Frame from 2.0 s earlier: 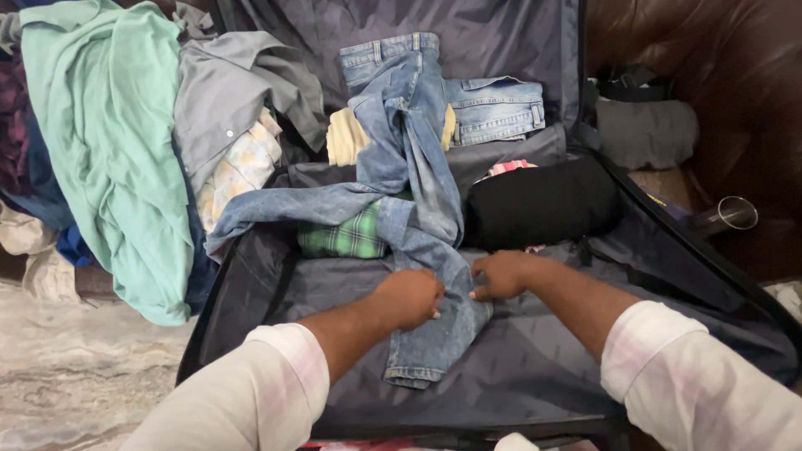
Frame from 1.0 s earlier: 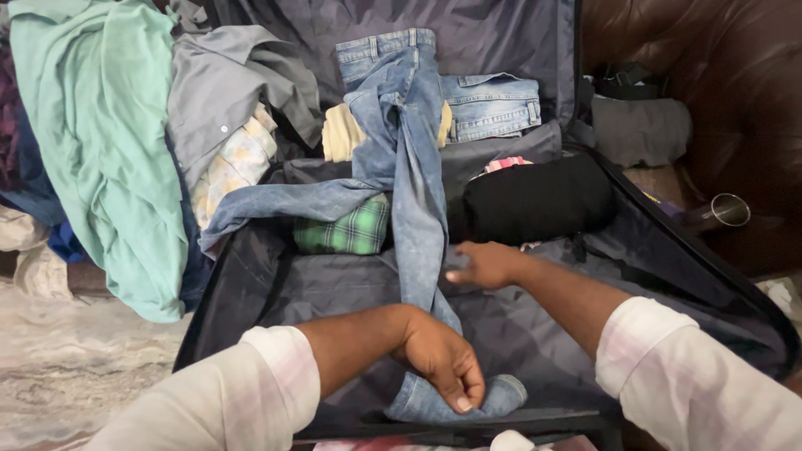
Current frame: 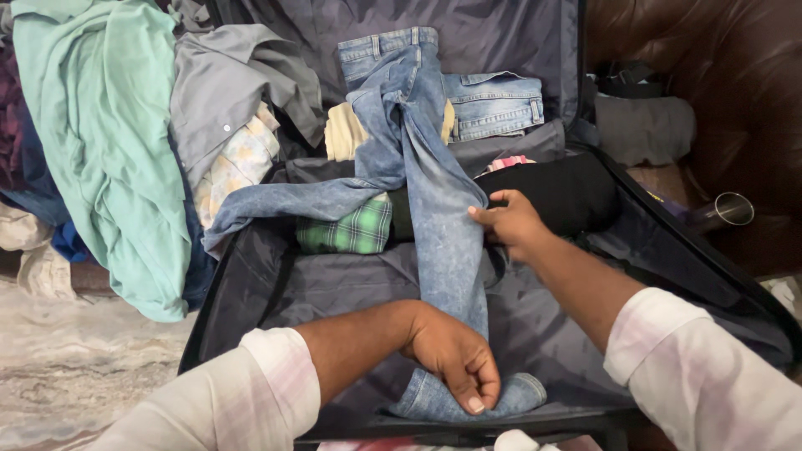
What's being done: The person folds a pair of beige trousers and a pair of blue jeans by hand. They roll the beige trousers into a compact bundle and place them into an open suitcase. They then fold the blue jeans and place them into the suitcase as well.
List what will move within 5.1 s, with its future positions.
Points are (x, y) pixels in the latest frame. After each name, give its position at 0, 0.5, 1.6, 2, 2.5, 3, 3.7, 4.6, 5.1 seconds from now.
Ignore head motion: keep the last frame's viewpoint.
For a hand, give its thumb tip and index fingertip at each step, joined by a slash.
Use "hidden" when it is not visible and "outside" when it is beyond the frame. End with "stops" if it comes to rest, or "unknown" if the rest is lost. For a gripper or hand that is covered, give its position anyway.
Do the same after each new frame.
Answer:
blue jeans: (424, 175) (425, 176) (422, 176) (430, 178) stops
left hand: (475, 413)/(477, 417) (475, 414)/(477, 418) (473, 415)/(476, 419) (463, 413)/(458, 408) (350, 230)/(334, 191) (250, 169)/(240, 175) (389, 293)/(375, 289) (440, 295)/(422, 284) (408, 204)/(388, 195)
right hand: (474, 213)/(490, 200) (484, 225)/(481, 184) (494, 243)/(470, 218) (509, 207)/(506, 183) (500, 237)/(501, 197) (493, 204)/(495, 196) (496, 185)/(487, 177) (481, 195)/(478, 184) (475, 187)/(475, 188)

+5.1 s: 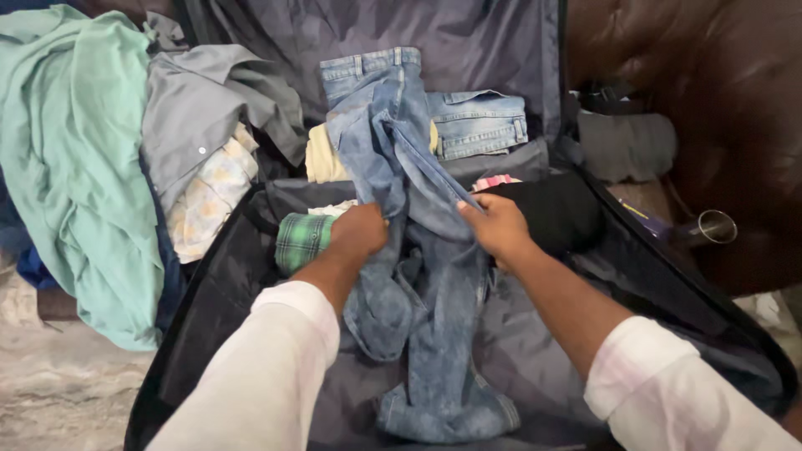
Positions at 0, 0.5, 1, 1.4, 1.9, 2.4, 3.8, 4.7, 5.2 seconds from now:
blue jeans: (420, 200) (435, 195) (417, 194) (407, 189) (399, 195) (399, 195) (399, 194) (382, 203) (397, 205)
left hand: (393, 223)/(373, 212) (307, 163)/(307, 163) (396, 189)/(383, 180) (422, 233)/(420, 198) (423, 262)/(416, 199) (432, 256)/(413, 195) (380, 195)/(370, 191) (341, 178)/(344, 167) (388, 192)/(384, 174)
right hand: (461, 207)/(462, 207) (500, 173)/(492, 180) (450, 184)/(448, 191) (422, 220)/(433, 215) (425, 201)/(420, 226) (423, 200)/(423, 216) (404, 228)/(408, 215) (438, 312)/(433, 297) (400, 250)/(411, 220)

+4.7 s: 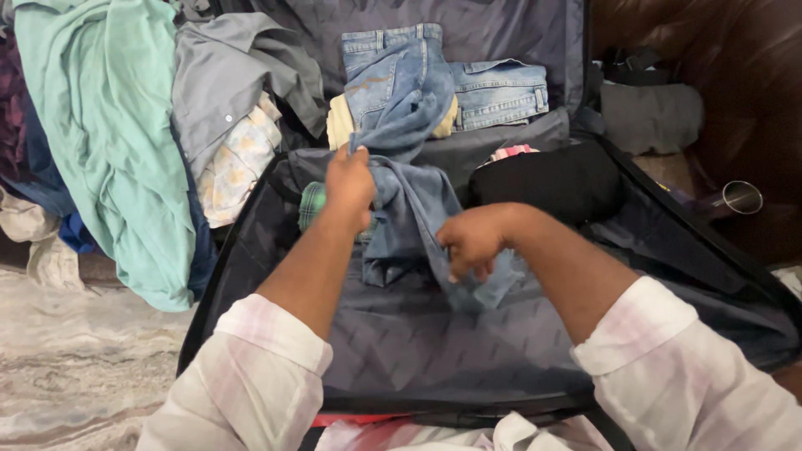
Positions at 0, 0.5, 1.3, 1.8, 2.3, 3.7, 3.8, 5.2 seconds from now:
blue jeans: (403, 173) (418, 175) (423, 150) (421, 154) (433, 156) (444, 153) stops
left hand: (363, 148)/(366, 139) (410, 161)/(406, 145) (440, 197)/(435, 169) (437, 215)/(442, 158) (428, 227)/(424, 195) (473, 248)/(429, 240) (453, 249)/(426, 234) (356, 251)/(349, 244)
right hand: (456, 277)/(451, 265) (420, 218)/(430, 191) (443, 173)/(437, 185) (440, 163)/(442, 186) (497, 140)/(494, 153) (533, 141)/(522, 150) stops

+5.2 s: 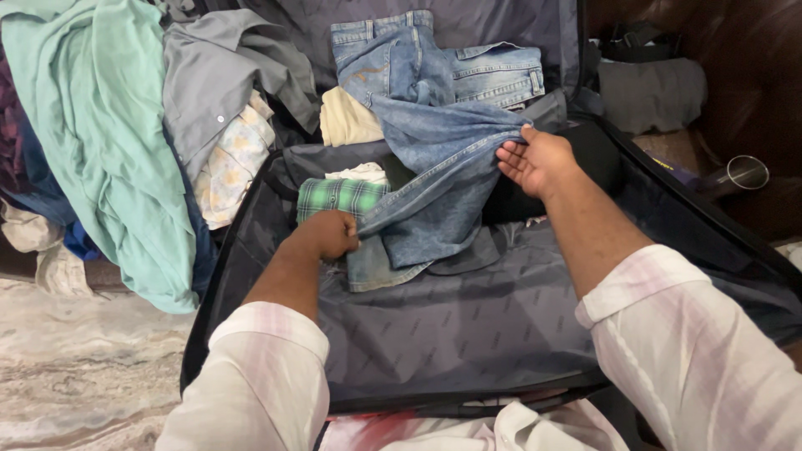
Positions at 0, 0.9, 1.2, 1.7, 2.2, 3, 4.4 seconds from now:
blue jeans: (435, 148) (432, 148) (434, 148) (421, 141) (435, 143) (433, 136) (458, 129)
left hand: (355, 247)/(348, 241) (362, 207)/(353, 204) (379, 204)/(371, 199) (405, 213)/(392, 207) (405, 231)/(409, 207) (401, 157)/(404, 147) (438, 174)/(436, 144)
right hand: (527, 127)/(517, 136) (519, 127)/(511, 134) (519, 128)/(511, 137) (423, 196)/(437, 157) (433, 226)/(421, 203) (442, 188)/(435, 168) (480, 56)/(468, 42)

